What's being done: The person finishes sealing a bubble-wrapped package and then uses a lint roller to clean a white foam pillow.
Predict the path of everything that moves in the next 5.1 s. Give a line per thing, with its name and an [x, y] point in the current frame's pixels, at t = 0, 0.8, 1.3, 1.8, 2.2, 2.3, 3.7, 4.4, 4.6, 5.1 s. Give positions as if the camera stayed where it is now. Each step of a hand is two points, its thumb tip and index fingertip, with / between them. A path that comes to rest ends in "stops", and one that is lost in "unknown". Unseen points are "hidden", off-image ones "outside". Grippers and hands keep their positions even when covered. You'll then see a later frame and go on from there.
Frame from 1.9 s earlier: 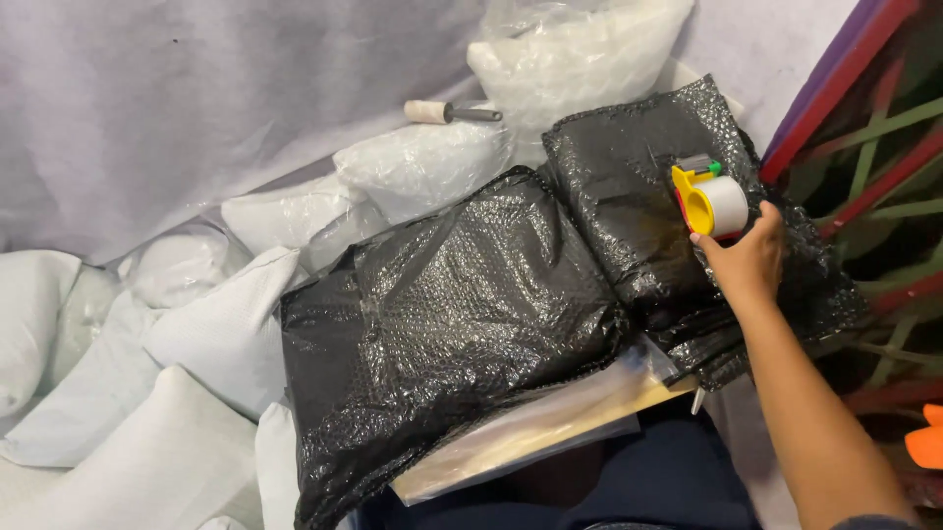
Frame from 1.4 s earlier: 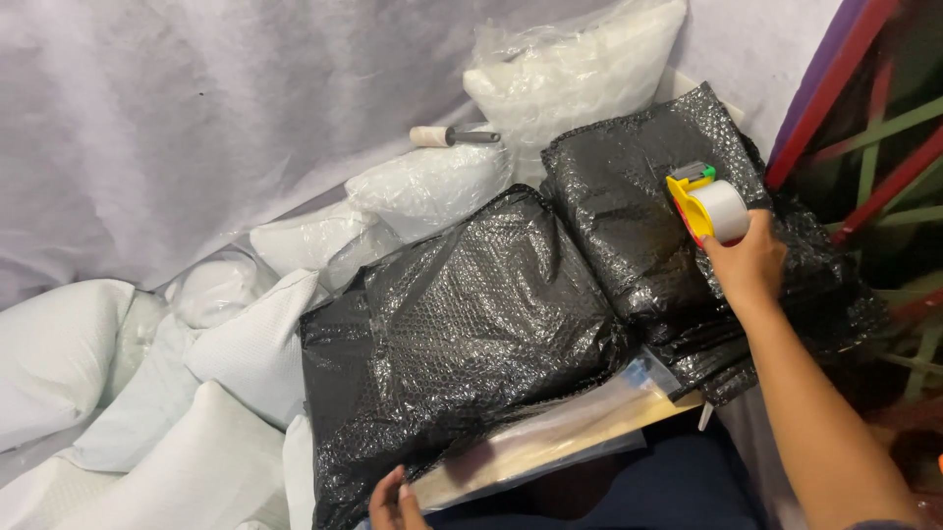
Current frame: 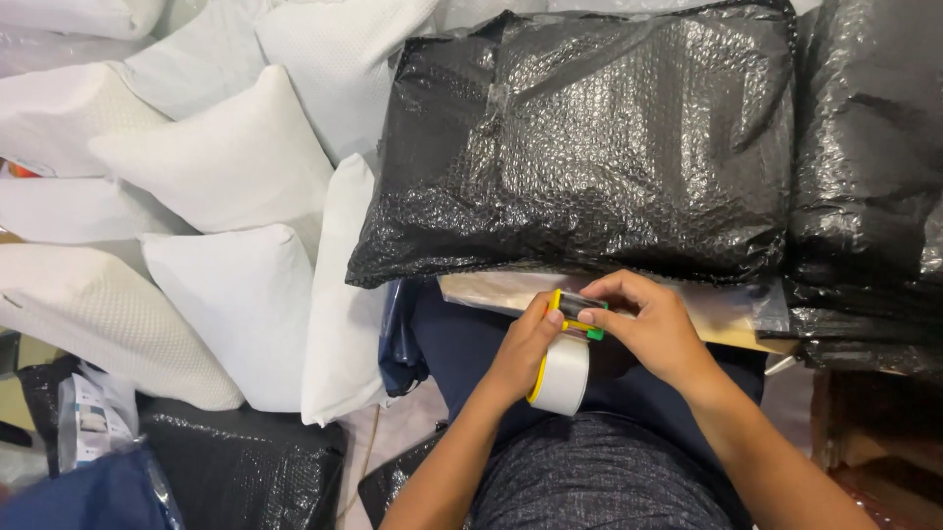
yellow tape dispenser: [566, 355] [547, 355] [552, 358] [541, 356] [543, 361] [543, 361] [533, 367] [509, 363] [514, 364] [523, 361]
left hand: [559, 307]/[575, 304] [550, 311]/[566, 295] [566, 329]/[571, 310] [553, 324]/[561, 304] [557, 333]/[562, 317] [558, 333]/[562, 316] [544, 337]/[558, 322] [529, 339]/[539, 326] [534, 340]/[543, 328] [545, 334]/[553, 320]
right hand: [582, 316]/[588, 294] [573, 311]/[580, 311] [583, 316]/[588, 315] [573, 316]/[579, 317] [575, 314]/[582, 317] [573, 313]/[581, 317] [570, 321]/[575, 324] [561, 323]/[548, 327] [551, 328]/[551, 328] [563, 321]/[563, 324]

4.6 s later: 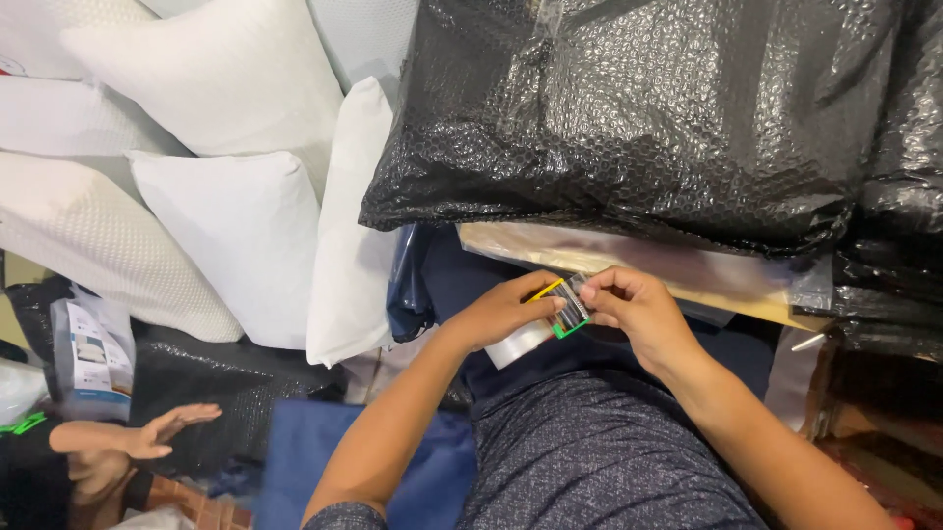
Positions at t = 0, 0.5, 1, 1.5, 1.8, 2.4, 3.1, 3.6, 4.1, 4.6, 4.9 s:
yellow tape dispenser: [538, 324] [547, 321] [558, 326] [575, 324] [597, 326] [763, 255] hidden hidden hidden hidden hidden
piece of clear tape: hidden hidden hidden hidden hidden hidden hidden hidden [516, 299] [479, 306] [476, 313]
left hand: [566, 302]/[573, 290] [578, 297]/[585, 282] [600, 303]/[602, 289] [616, 306]/[622, 291] [637, 309]/[649, 290] [763, 209]/[764, 212] [561, 277]/[566, 259] [554, 293]/[550, 269] [503, 303]/[506, 294] [465, 303]/[476, 300] [459, 301]/[466, 296]
right hand: [581, 291]/[580, 290] [593, 283]/[593, 287] [601, 295]/[600, 294] [616, 300]/[617, 297] [631, 307]/[629, 306] [800, 300]/[788, 273] unknown

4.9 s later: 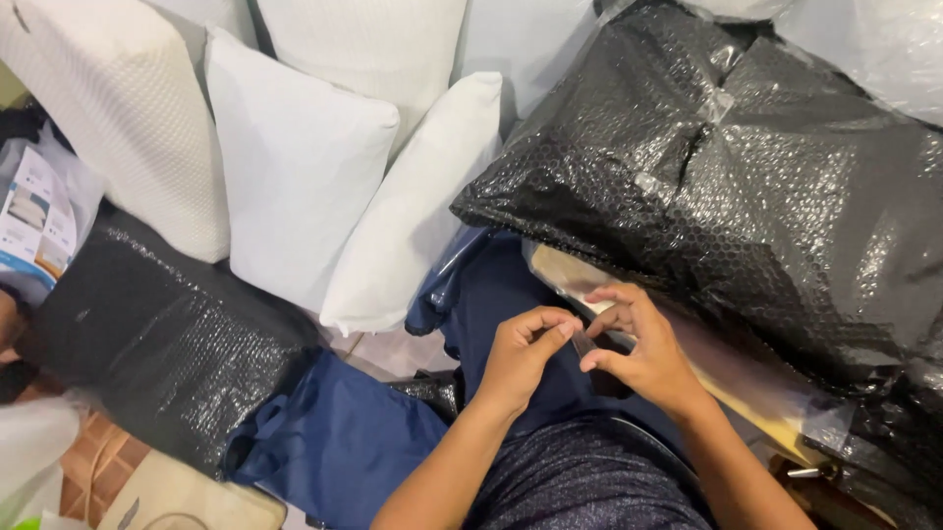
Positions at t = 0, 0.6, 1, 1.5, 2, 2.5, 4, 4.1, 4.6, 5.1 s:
black bubble-wrapped package: [748, 215] [748, 215] [748, 215] [744, 208] [741, 205] [745, 204] [748, 205] [753, 209] [737, 214] [736, 201]
piece of clear tape: [581, 342] [533, 342] [559, 316] [602, 248] [611, 231] [637, 205] [575, 195] [585, 206] [532, 185] [517, 161]
left hand: [573, 324]/[582, 322] [538, 331]/[535, 271] [510, 303]/[498, 264] [480, 206]/[484, 200] [482, 191]/[484, 195] [486, 190]/[468, 176] [502, 167]/[498, 176] [503, 178]/[502, 189] [516, 206]/[501, 202] [497, 198]/[502, 196]
right hand: [578, 363]/[596, 295] [561, 330]/[544, 333] [570, 316]/[572, 317] [599, 261]/[601, 247] [607, 249]/[617, 232] [611, 239]/[635, 208] [570, 220]/[575, 193] [574, 232]/[582, 205] [527, 218]/[530, 187] [528, 205]/[527, 162]

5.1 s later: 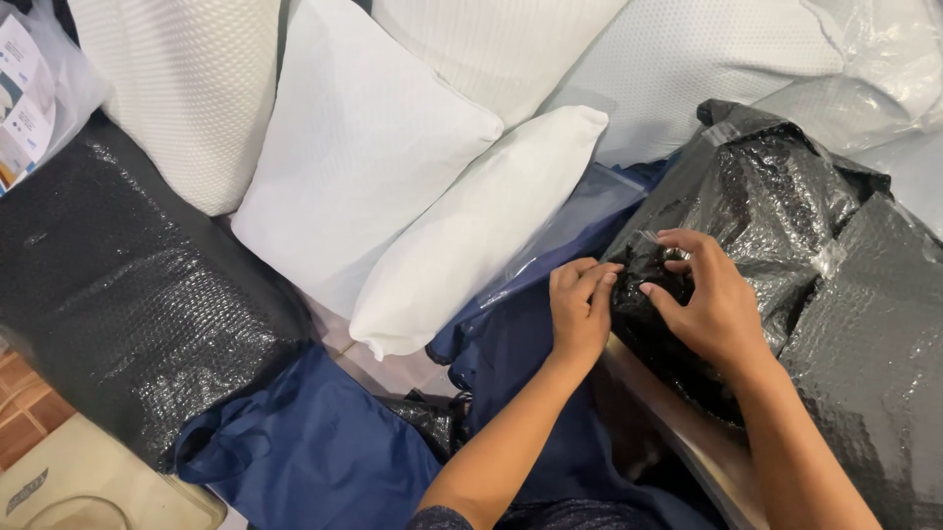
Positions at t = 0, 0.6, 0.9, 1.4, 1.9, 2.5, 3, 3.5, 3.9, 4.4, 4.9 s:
black bubble-wrapped package: [840, 339] [850, 339] [853, 337] [851, 331] [851, 330] [852, 332] [861, 337] [889, 350] [925, 362] [937, 386] outside
piece of clear tape: [648, 238] [631, 221] [614, 243] [621, 244] [623, 248] [631, 246] [639, 244] hidden hidden hidden hidden
left hand: [608, 268]/[612, 266] [633, 282]/[637, 260] [636, 287]/[639, 265] [643, 282]/[642, 259] [647, 285]/[643, 266] [646, 280]/[642, 266] [651, 282]/[649, 264] [656, 276]/[652, 245] [643, 253]/[653, 241] [660, 242]/[652, 241] [699, 238]/[688, 246]
right hand: [645, 288]/[662, 246] [638, 228]/[638, 226] [620, 242]/[620, 245] [624, 228]/[626, 237] [639, 237]/[639, 245] [649, 236]/[648, 251] [647, 220]/[652, 220] [635, 253]/[643, 236] [738, 370]/[766, 322] [712, 378]/[744, 357] [713, 387]/[753, 364]

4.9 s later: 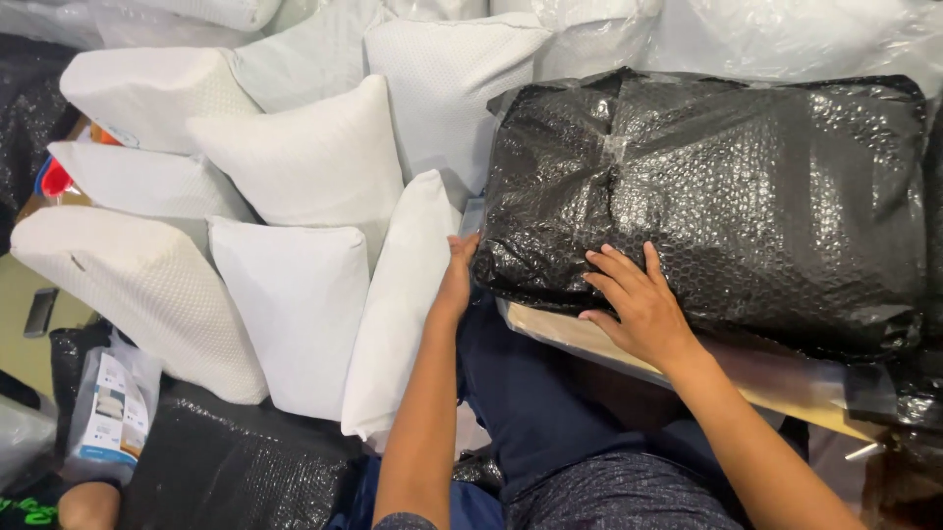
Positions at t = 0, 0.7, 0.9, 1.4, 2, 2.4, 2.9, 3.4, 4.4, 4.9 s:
yellow tape dispenser: hidden outside outside outside [754, 345] [692, 379] [680, 390] [674, 396] [650, 407] [643, 405]
black bubble-wrapped package: [701, 209] [747, 209] stops
left hand: [455, 227]/[496, 225] [446, 230]/[487, 233] [438, 236]/[461, 220] [508, 285]/[511, 263] [745, 324]/[716, 272] [681, 346]/[677, 317] [685, 358]/[678, 334] [680, 361]/[675, 350] [662, 368]/[665, 365] [660, 385]/[655, 370]
right hand: [582, 311]/[586, 277] outside outside outside [703, 415]/[738, 366] [734, 367]/[744, 327] [704, 353]/[710, 359] [692, 359]/[702, 366] [677, 374]/[679, 376] [708, 353]/[672, 372]

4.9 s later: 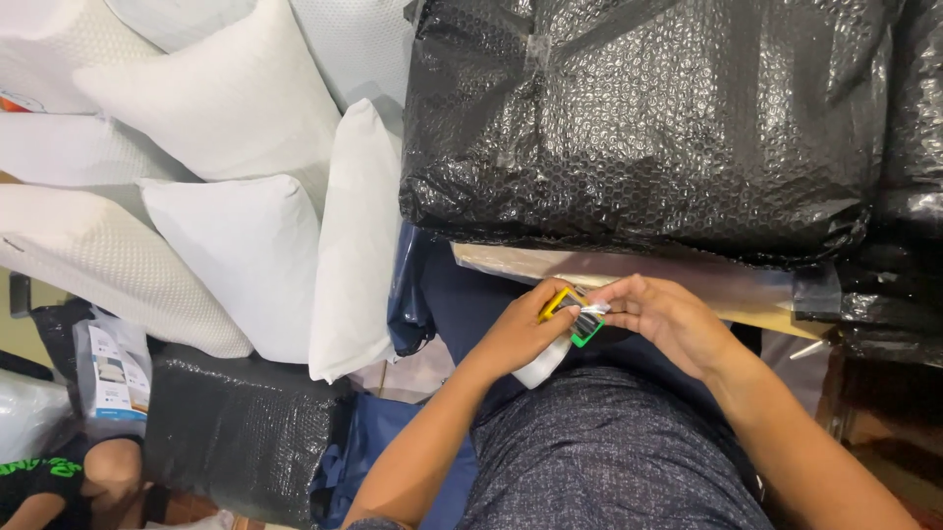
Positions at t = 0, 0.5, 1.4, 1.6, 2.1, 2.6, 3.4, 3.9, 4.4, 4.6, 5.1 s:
yellow tape dispenser: [557, 339] [558, 342] [557, 349] [559, 354] [562, 360] [574, 332] [822, 267] outside outside outside hidden
piece of clear tape: hidden hidden hidden hidden hidden [609, 315] [884, 307] [886, 276] [889, 241] [890, 226] [616, 290]
left hand: [579, 316]/[579, 300] [583, 320]/[581, 302] [578, 320]/[591, 310] [582, 326]/[594, 315] [583, 331]/[597, 321] [577, 303]/[598, 290] [723, 198]/[756, 212] [527, 265]/[548, 254] [508, 289]/[511, 272] [589, 292]/[588, 254] [615, 296]/[617, 290]
right hand: [626, 279]/[595, 301] [593, 303]/[591, 300] [591, 316]/[590, 313] [591, 325]/[589, 326] [591, 329]/[589, 332] [615, 326]/[611, 324] [890, 307]/[877, 291] outside outside [876, 230]/[931, 217] [616, 302]/[647, 258]

